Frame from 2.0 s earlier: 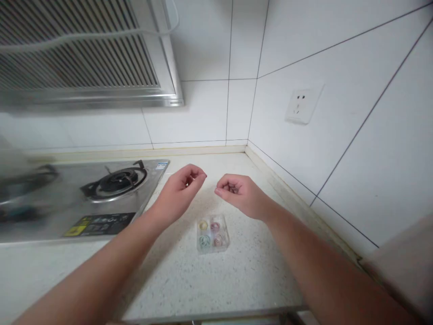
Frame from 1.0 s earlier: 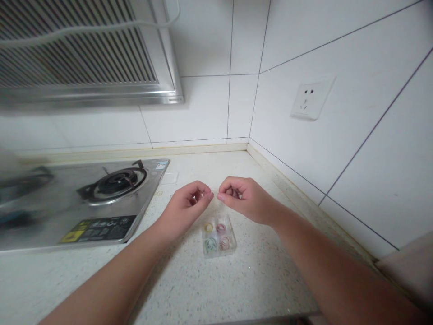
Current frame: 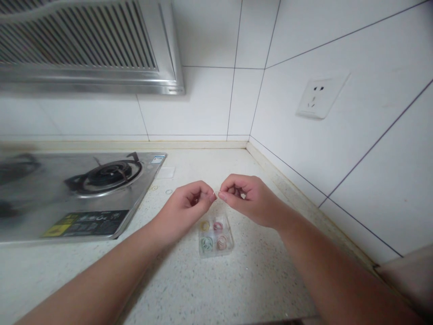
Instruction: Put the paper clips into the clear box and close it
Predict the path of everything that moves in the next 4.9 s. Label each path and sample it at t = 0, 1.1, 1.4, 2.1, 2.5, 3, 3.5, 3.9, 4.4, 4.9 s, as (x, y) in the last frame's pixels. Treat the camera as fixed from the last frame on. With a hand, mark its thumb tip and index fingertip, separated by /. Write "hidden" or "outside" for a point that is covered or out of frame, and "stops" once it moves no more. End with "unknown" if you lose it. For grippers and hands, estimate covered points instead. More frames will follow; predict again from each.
right hand: (219, 196)/(223, 200) (219, 198)/(221, 200) (220, 196)/(223, 198) (222, 197)/(221, 196) (221, 202)/(220, 198) (221, 203)/(219, 199) (221, 205)/(219, 201) (222, 206)/(220, 202) (223, 197)/(215, 192) (224, 196)/(222, 195)

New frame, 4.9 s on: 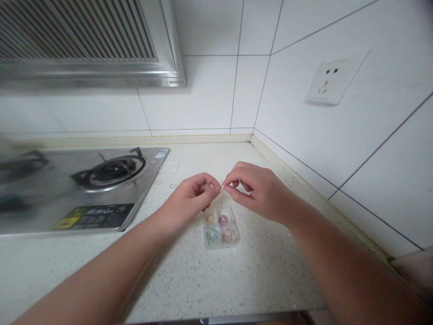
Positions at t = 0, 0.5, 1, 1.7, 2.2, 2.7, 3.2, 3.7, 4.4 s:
left hand: (222, 186)/(220, 193) (224, 194)/(220, 192) (222, 188)/(217, 191) stops

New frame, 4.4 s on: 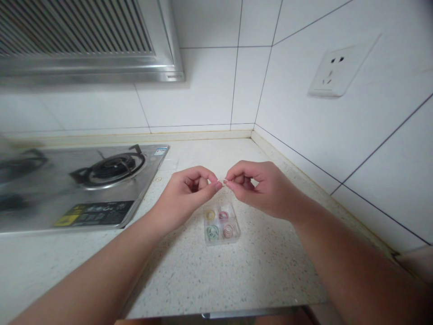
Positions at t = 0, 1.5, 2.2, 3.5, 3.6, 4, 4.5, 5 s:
pale pink round paper clip: (223, 182) (225, 186) (233, 217) (229, 231) (229, 231) hidden hidden hidden
yellow round paper clip: (159, 178) (159, 178) (159, 178) (159, 178) (159, 178) (159, 180) (159, 181) (178, 183)
left hand: (223, 182)/(218, 186) (226, 187)/(220, 191) (232, 216)/(230, 219) (218, 199)/(218, 202) (208, 185)/(208, 189) (155, 159)/(153, 163) (157, 181)/(158, 180) (165, 177)/(163, 178)

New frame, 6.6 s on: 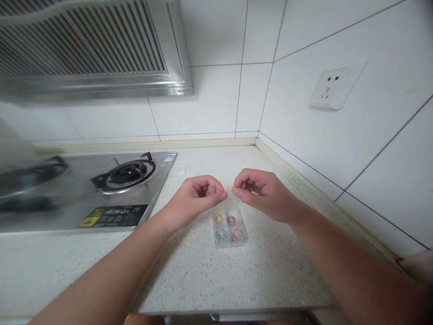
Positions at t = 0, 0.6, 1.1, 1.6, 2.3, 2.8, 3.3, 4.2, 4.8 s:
yellow round paper clip: (229, 191) (228, 192) (228, 194) (228, 190) (228, 191) (229, 192) (234, 189) (243, 187) (244, 186)
right hand: (232, 191)/(236, 194) (231, 195)/(235, 195) (230, 194)/(232, 197) (232, 191)/(231, 195) (232, 191)/(235, 193) (232, 191)/(237, 192) (235, 187)/(240, 189) (236, 187)/(237, 189) (242, 185)/(238, 188)

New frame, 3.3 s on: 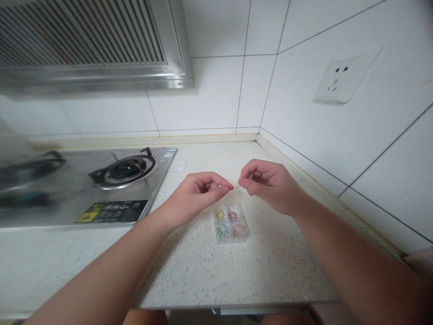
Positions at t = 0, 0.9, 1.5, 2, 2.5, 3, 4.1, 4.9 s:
yellow round paper clip: (237, 184) (247, 181) (248, 181) (242, 180) (236, 183) (232, 191) (227, 184) (233, 185)
right hand: (237, 182)/(243, 184) (239, 182)/(239, 185) (245, 180)/(241, 183) (243, 178)/(241, 181) (237, 189)/(238, 190) (233, 199)/(233, 199) (234, 194)/(229, 185) (235, 190)/(233, 188)

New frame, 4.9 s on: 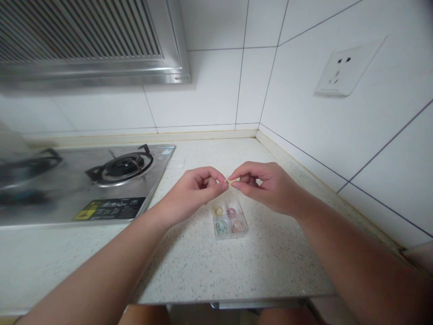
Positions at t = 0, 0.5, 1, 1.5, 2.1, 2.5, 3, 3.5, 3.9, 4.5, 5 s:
yellow round paper clip: (231, 181) (228, 181) (230, 180) (229, 183) (231, 186) (232, 186) (231, 185) (230, 187) (231, 184) (222, 192) (222, 210)
left hand: (232, 184)/(225, 188) (229, 183)/(225, 188) (228, 180)/(225, 182) (230, 182)/(226, 187) (233, 187)/(228, 193) (234, 187)/(229, 193) (231, 184)/(227, 190) (234, 191)/(228, 199) (231, 186)/(228, 193) (219, 196)/(219, 200) (216, 208)/(213, 212)

